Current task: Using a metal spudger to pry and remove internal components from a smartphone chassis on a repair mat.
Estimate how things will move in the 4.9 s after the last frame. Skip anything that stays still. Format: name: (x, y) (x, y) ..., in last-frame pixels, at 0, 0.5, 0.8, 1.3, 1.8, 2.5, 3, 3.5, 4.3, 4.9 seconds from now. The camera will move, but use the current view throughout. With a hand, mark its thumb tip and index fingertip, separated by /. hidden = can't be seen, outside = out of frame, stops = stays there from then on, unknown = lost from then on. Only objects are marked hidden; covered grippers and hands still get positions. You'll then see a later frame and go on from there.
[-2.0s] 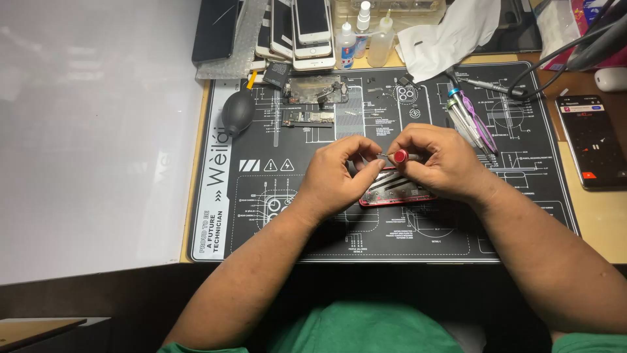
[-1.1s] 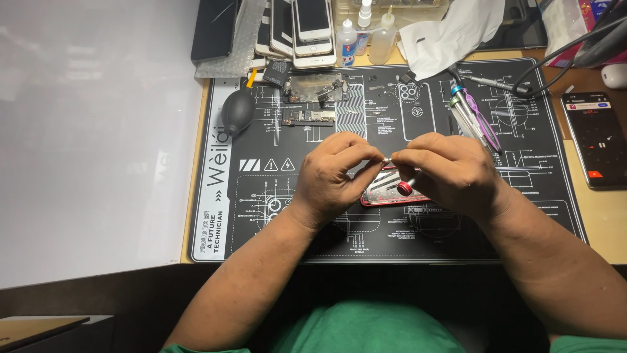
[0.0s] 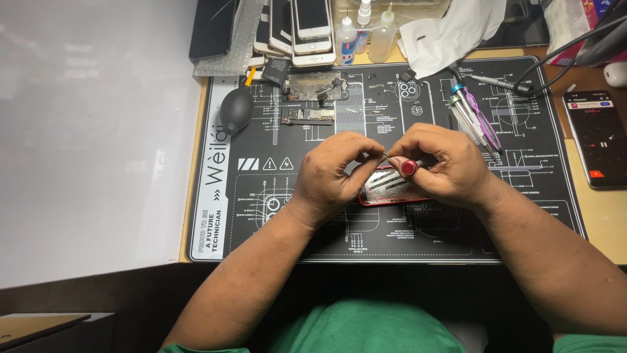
silver precision screwdriver with red cap: (417, 165) (410, 170) (396, 171) (393, 171) (391, 172) (420, 150) (402, 160) (393, 170) (386, 181) (388, 180)
left hand: (382, 153)/(382, 154) (378, 168)/(374, 169) (359, 170)/(359, 161) (360, 170)/(357, 167) (370, 173)/(366, 169) (372, 165)/(364, 167) (373, 167)/(367, 164) (372, 166)/(363, 169) (365, 174)/(363, 166) (368, 174)/(365, 168)
right hand: (395, 160)/(395, 159) (393, 168)/(393, 163) (392, 175)/(391, 165) (391, 177)/(391, 166) (387, 181)/(394, 170) (410, 158)/(410, 151) (392, 169)/(397, 160) (387, 176)/(397, 168) (391, 178)/(401, 175) (391, 174)/(399, 170)

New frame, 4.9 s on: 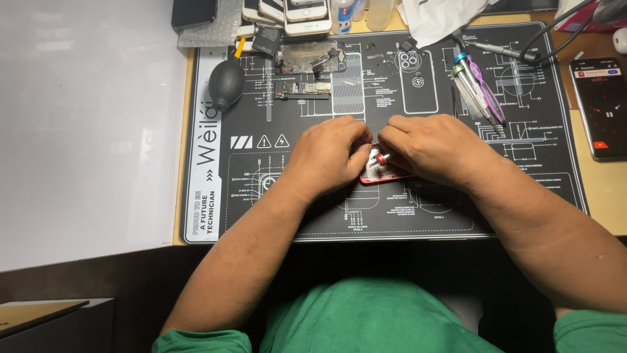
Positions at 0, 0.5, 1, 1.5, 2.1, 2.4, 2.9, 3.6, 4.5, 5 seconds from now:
silver precision screwdriver with red cap: (387, 156) (411, 135) (418, 130) (412, 133) (404, 139) (397, 147) (384, 155) (386, 149) (393, 138) (390, 144)
tiny metal phone part: hidden hidden (381, 119) (386, 122) (386, 131) hidden hidden hidden hidden hidden
left hand: (367, 150)/(363, 143) (386, 130)/(394, 123) (374, 124)/(380, 117) (378, 128)/(384, 120) (377, 135)/(385, 122) (356, 127)/(358, 124) (360, 150)/(362, 147) (370, 142)/(361, 143) (374, 141)/(364, 145) (364, 141)/(360, 150)
right hand: (391, 149)/(399, 145) (392, 134)/(397, 133) (397, 127)/(397, 119) (393, 128)/(393, 124) (394, 138)/(395, 135) (391, 153)/(396, 143) (387, 163)/(397, 148) (390, 156)/(398, 142) (388, 144)/(395, 139) (388, 150)/(398, 142)

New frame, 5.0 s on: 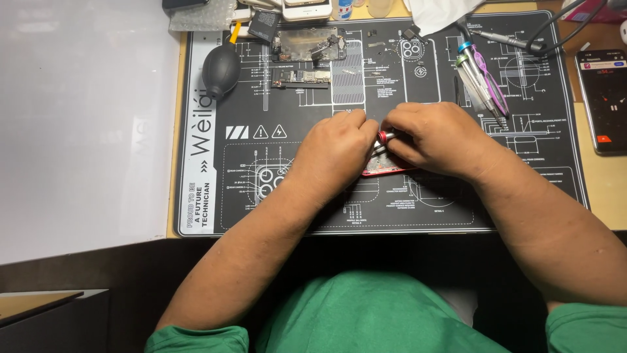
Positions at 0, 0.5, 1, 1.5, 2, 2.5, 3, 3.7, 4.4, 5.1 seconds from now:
silver precision screwdriver with red cap: (391, 135) (392, 137) (383, 150) (381, 152) (385, 150) (402, 134) (390, 142) (392, 137) (395, 132) (392, 136)
right hand: (389, 141)/(399, 133) (392, 143)/(398, 133) (398, 133)/(402, 137) (396, 130)/(400, 138) (387, 146)/(400, 138) (391, 138)/(401, 129) (380, 152)/(395, 139) (387, 146)/(396, 137) stops

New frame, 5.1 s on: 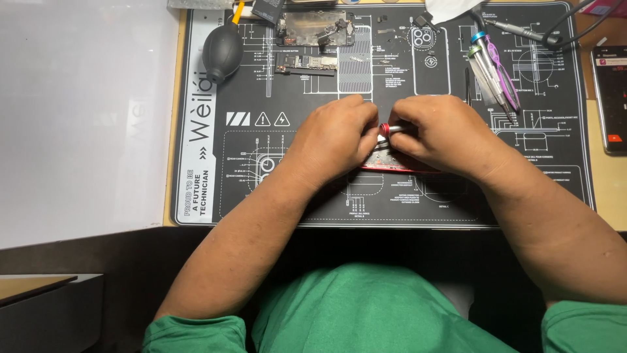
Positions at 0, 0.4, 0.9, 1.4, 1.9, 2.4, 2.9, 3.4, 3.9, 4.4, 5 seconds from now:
silver precision screwdriver with red cap: (399, 128) (397, 128) (398, 127) (397, 126) (457, 84) (481, 88) (494, 56) (449, 62) (440, 62) (454, 60) (443, 84)
red smartphone chassis: (396, 155) (396, 154) (396, 153) (397, 154) (395, 127) (395, 125) (401, 136) stops
left hand: (376, 128)/(369, 128) (369, 131)/(367, 128) (364, 130)/(368, 120) (375, 130)/(375, 123) (355, 119)/(352, 119) (354, 120)/(352, 122) (364, 128)/(358, 126) (362, 129)/(358, 127) (362, 129)/(358, 130) (361, 129)/(359, 130) (378, 107)/(374, 92)
right hand: (393, 134)/(404, 127) (389, 134)/(403, 128) (389, 134)/(402, 127) (390, 131)/(404, 127) (435, 79)/(445, 95) (492, 50)/(467, 85) (459, 65)/(454, 70) (427, 64)/(422, 61) (424, 65)/(417, 60) (436, 63)/(431, 55) (414, 96)/(411, 81)

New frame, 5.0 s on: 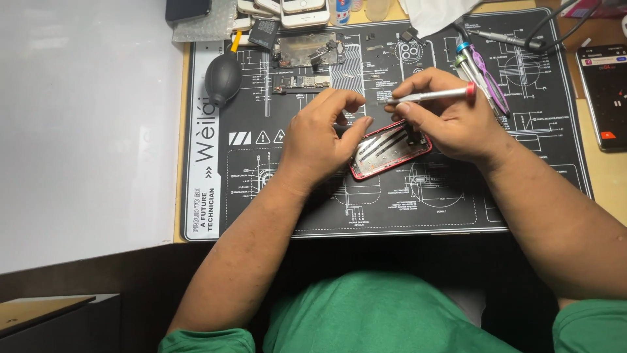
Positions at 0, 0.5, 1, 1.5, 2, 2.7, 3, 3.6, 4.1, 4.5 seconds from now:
silver precision screwdriver with red cap: (427, 96) (423, 96) (422, 97) (422, 97) (425, 98) (407, 170) (404, 168) (399, 172) (394, 168) (395, 174)
left hand: (368, 121)/(363, 108) (365, 121)/(364, 117) (364, 121)/(361, 119) (365, 121)/(360, 121) (358, 124)/(355, 122) (366, 141)/(361, 137) (367, 139)/(359, 139) (368, 138)/(359, 141) (364, 140)/(360, 139) (363, 140)/(361, 138)
right hand: (401, 108)/(397, 95) (401, 109)/(395, 98) (399, 109)/(394, 98) (399, 112)/(394, 101) (397, 111)/(396, 100) (406, 178)/(408, 168) (404, 176)/(406, 170) (399, 175)/(401, 170) (396, 175)/(397, 172) (386, 174)/(397, 165)

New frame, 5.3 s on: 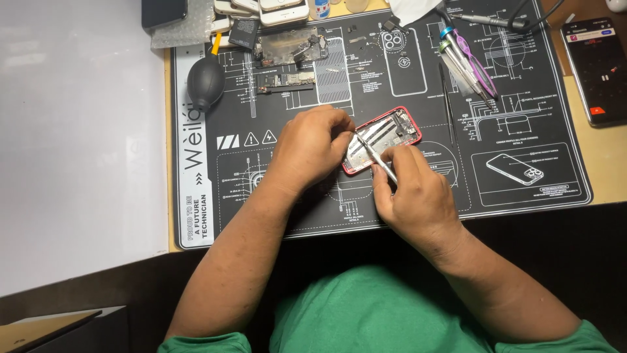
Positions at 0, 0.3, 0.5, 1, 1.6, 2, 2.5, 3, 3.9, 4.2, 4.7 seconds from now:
silver precision screwdriver with red cap: (383, 166) (384, 164) (376, 157) (384, 165) (375, 157) stops

